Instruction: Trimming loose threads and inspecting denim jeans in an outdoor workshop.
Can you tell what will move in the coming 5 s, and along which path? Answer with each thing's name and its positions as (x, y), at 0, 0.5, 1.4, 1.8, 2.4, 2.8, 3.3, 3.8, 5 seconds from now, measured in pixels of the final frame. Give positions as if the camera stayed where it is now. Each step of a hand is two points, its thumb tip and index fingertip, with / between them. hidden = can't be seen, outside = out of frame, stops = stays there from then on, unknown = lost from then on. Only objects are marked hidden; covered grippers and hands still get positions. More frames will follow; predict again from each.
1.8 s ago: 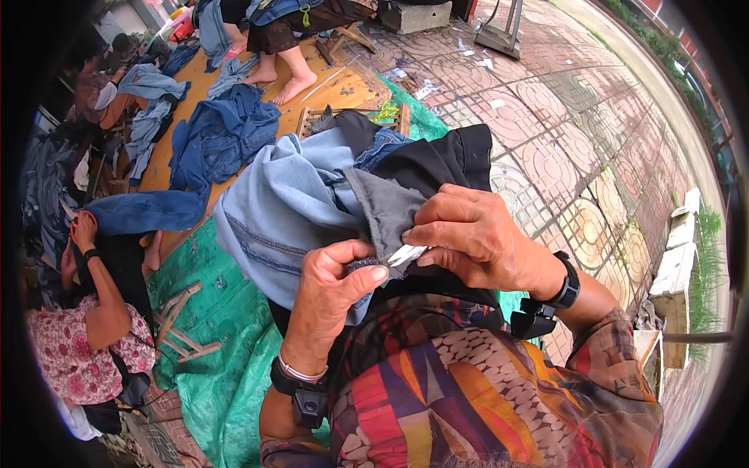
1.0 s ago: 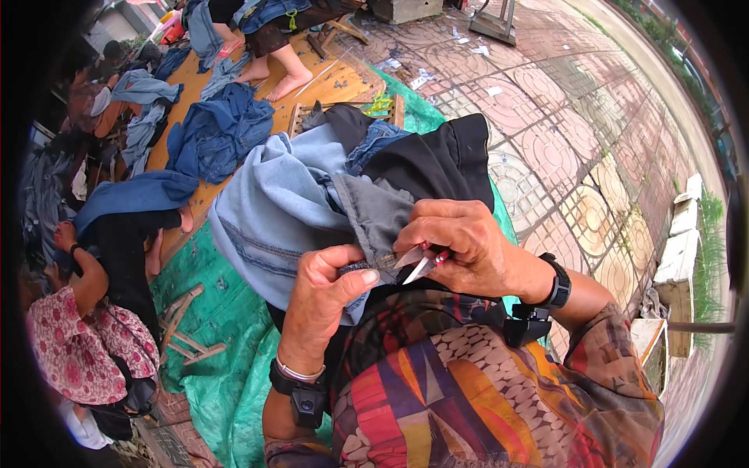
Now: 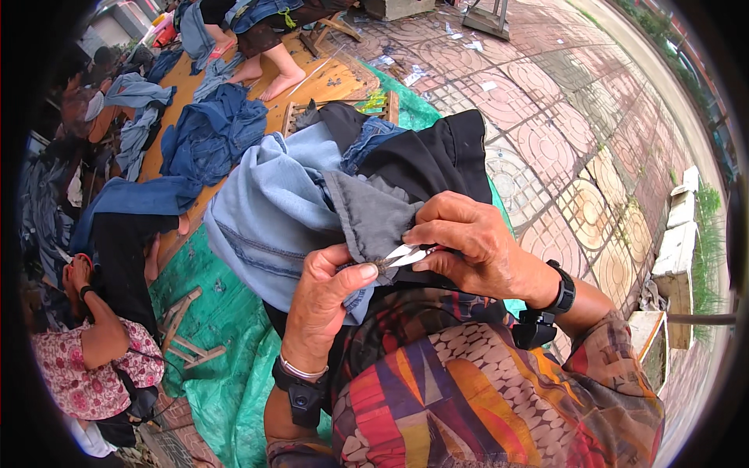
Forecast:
inside-out blue jeans with black waistband: (337, 205) (334, 207) (334, 205) (327, 219) (349, 209) (356, 206) (364, 207) (371, 203) (357, 204)
small red-handled thread snips: (419, 252) (425, 241) (413, 257) (382, 211) (485, 304) (470, 311) (491, 256) (461, 176) (488, 154)
left hand: (371, 268)/(387, 249) (369, 271)/(382, 248) (380, 270)/(388, 258) (406, 292)/(401, 280) (355, 271)/(356, 262) (352, 287)/(346, 275) (381, 314)/(384, 303) (408, 301)/(407, 284) (415, 277)/(426, 273)
right hand: (428, 264)/(420, 239) (419, 262)/(416, 241) (422, 265)/(416, 244) (383, 232)/(352, 212) (488, 313)/(476, 301) (474, 315)/(467, 308) (474, 287)/(471, 266) (451, 181)/(454, 177) (467, 153)/(470, 158)

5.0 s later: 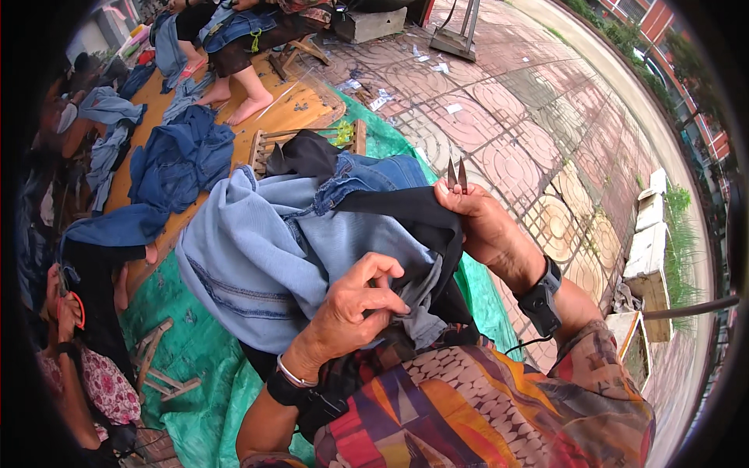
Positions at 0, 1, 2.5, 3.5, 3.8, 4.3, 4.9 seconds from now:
inside-out blue jeans with black waistband: (328, 240) (322, 237) (293, 275) (327, 268) (334, 265) (337, 250) (346, 260)
small red-handled thread snips: (458, 185) (457, 189) (473, 253) (488, 253) (425, 150) (362, 139) (453, 213)
left hand: (389, 310)/(400, 306) (371, 280)/(393, 262) (168, 418)/(163, 410) (285, 335)/(275, 327) (302, 292)/(290, 284) (353, 301)/(345, 267) (389, 320)/(393, 302)
right hand: (436, 185)/(440, 190) (427, 200)/(422, 195) (455, 267)/(463, 256) (471, 276)/(461, 263) (399, 172)/(392, 166) (344, 159)/(348, 162) (432, 221)/(440, 227)

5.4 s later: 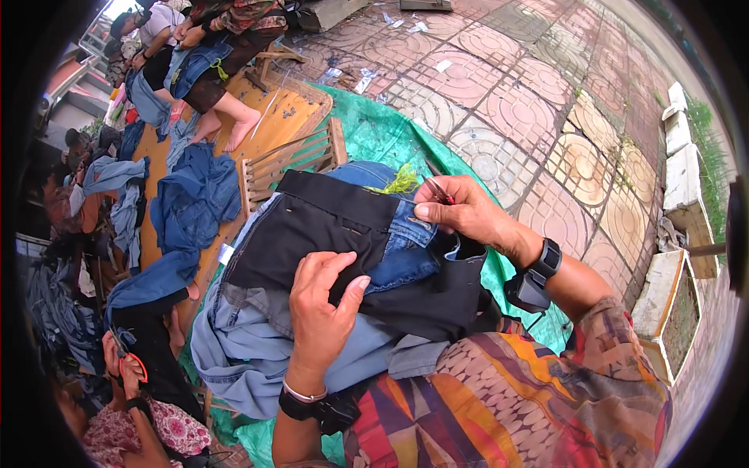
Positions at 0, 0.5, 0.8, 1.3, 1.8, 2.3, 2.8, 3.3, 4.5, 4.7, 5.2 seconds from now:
inside-out blue jeans with black waistband: (357, 263) (369, 285) (367, 292) (365, 296) (312, 299) (286, 279) (278, 306) (287, 304) (274, 304) stops
small red-handled thread snips: (441, 194) (425, 185) (398, 228) (387, 239) (390, 231) (316, 327) (318, 305) (252, 259) (249, 258) (251, 256) (246, 261)
left hand: (362, 281)/(355, 257) (368, 254)/(362, 246) (368, 255)/(365, 245) (370, 257)/(368, 246) (301, 310)/(292, 298) (304, 321)/(298, 298) (244, 301)/(236, 292) (232, 272)/(237, 265) (228, 273)/(238, 265) stops
right hand: (415, 211)/(423, 214) (418, 191)/(415, 183) (404, 245)/(401, 218) (395, 249)/(392, 231) (378, 263)/(380, 219) (317, 359)/(304, 307) (324, 304)/(304, 288) (258, 273)/(253, 246) (261, 267)/(249, 248) stops

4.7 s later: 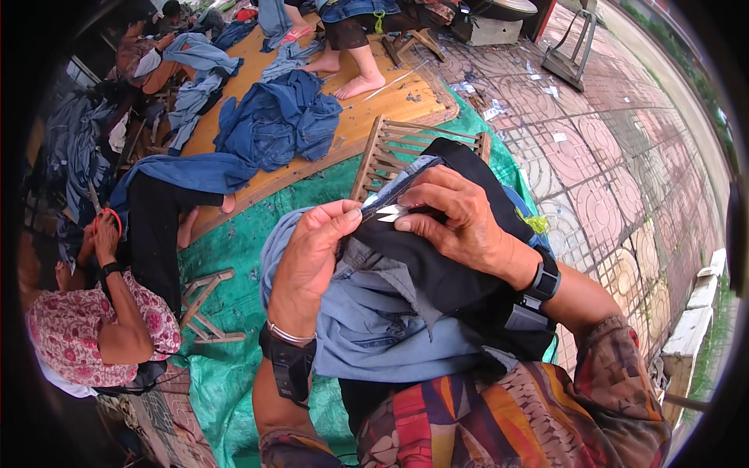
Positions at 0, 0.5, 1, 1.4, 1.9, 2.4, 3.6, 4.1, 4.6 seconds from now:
small red-handled thread snips: (400, 212) (390, 213) (413, 189) (405, 209) (402, 214) (400, 213) (401, 217) (407, 213) (408, 206)
left hand: (357, 213)/(365, 209) (357, 213)/(366, 209) (365, 212)/(370, 207) (369, 215)/(374, 211) stops
right hand: (402, 226)/(409, 206) (396, 228)/(402, 205) (407, 206)/(415, 195) (410, 219)/(417, 203) (409, 226)/(415, 208) (406, 223)/(413, 206) (401, 226)/(409, 213) (407, 224)/(414, 207) (412, 212)/(418, 203)

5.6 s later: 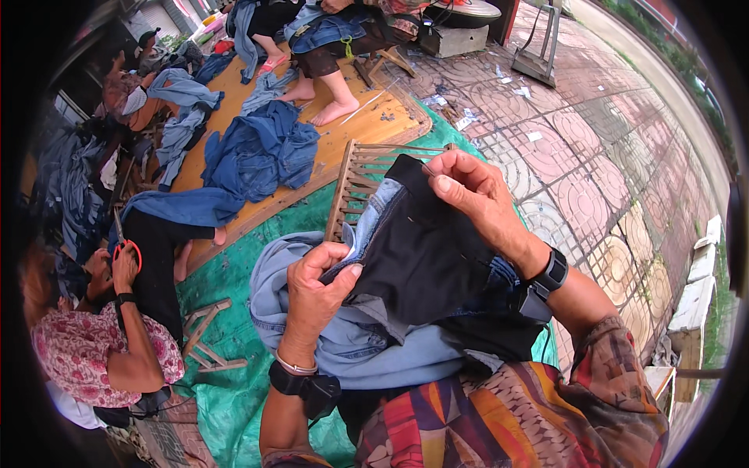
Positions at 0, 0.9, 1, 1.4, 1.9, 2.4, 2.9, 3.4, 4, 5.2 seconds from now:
inside-out blue jeans with black waistband: (392, 287) (394, 290) (395, 289) (385, 294) (381, 295) (394, 295) (400, 293) (389, 274) (390, 270) (399, 298)
small red-handled thread snips: (435, 173) (443, 130) (446, 134) (468, 193) (427, 216) (408, 157) (402, 256) (398, 209) (403, 205) (408, 210)
left hand: (356, 265)/(350, 259) (359, 269)/(351, 262) (359, 269)/(353, 261) (347, 231)/(346, 224) (305, 223)/(305, 210) (359, 232)/(344, 215) (375, 191)/(369, 185) (361, 184)/(362, 179) (369, 184)/(373, 181) (404, 229)/(398, 215)
right hand: (438, 180)/(432, 174) (427, 135)/(438, 143) (433, 139)/(443, 143) (439, 211)/(445, 176) (406, 238)/(404, 226) (393, 188)/(397, 183) (407, 253)/(388, 239) (399, 213)/(387, 206) (397, 206)/(395, 200) (390, 221)/(398, 224)

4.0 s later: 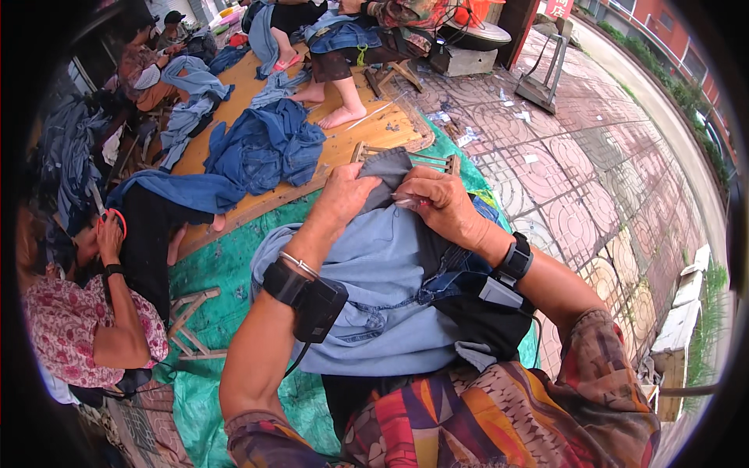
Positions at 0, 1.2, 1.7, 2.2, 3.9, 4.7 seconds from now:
inside-out blue jeans with black waistband: (392, 263) (401, 285) (401, 287) (398, 289) (399, 280) (398, 275)
small red-handled thread snips: (411, 202) (419, 203) (424, 190) (410, 174) (405, 230) (466, 195)
left hand: (379, 181)/(381, 179) (409, 225)/(406, 210) (410, 229)/(403, 216) (396, 233)/(390, 231) (384, 216)/(387, 224) (231, 270)/(240, 273)
right hand: (405, 203)/(404, 196) (402, 211)/(408, 215) (395, 204)/(400, 214) (383, 189)/(386, 193) (413, 240)/(420, 226) (453, 204)/(459, 200)

